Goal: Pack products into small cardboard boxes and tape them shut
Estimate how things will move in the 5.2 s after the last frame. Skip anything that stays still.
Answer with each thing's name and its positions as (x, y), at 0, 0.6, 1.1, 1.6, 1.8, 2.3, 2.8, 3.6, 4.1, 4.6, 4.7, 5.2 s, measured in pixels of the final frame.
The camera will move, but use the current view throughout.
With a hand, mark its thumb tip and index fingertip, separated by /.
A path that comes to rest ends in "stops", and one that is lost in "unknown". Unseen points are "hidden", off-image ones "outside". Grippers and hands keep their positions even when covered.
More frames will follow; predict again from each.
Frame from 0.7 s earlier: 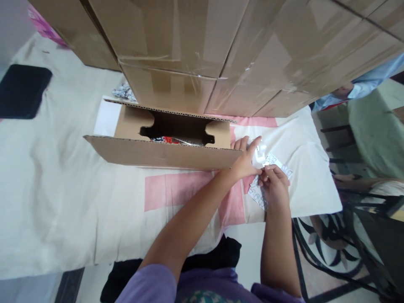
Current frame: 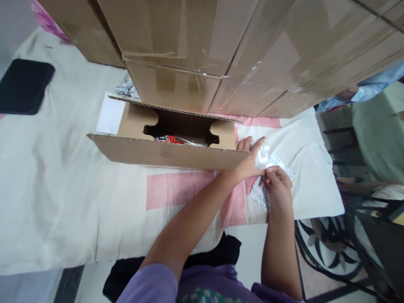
small brown cardboard box: (172, 140) (172, 140) (172, 140) (172, 140) (172, 140) (172, 140) (172, 140) (172, 140) (172, 140) (172, 140) (172, 140) (180, 150)
piece of clear tape: hidden (268, 180) (313, 189) (260, 200) (198, 246) hidden (115, 292) (114, 207) (108, 213) (24, 259) hidden (135, 183)
left hand: (263, 171)/(263, 139) (265, 171)/(262, 139) (266, 173)/(262, 140) (258, 194)/(266, 183) (203, 234)/(204, 238) (101, 279)/(85, 261) unknown
right hand: (266, 169)/(267, 173) (292, 175)/(276, 173) (355, 198)/(345, 191) (294, 213)/(277, 187) (278, 266)/(210, 206) unknown

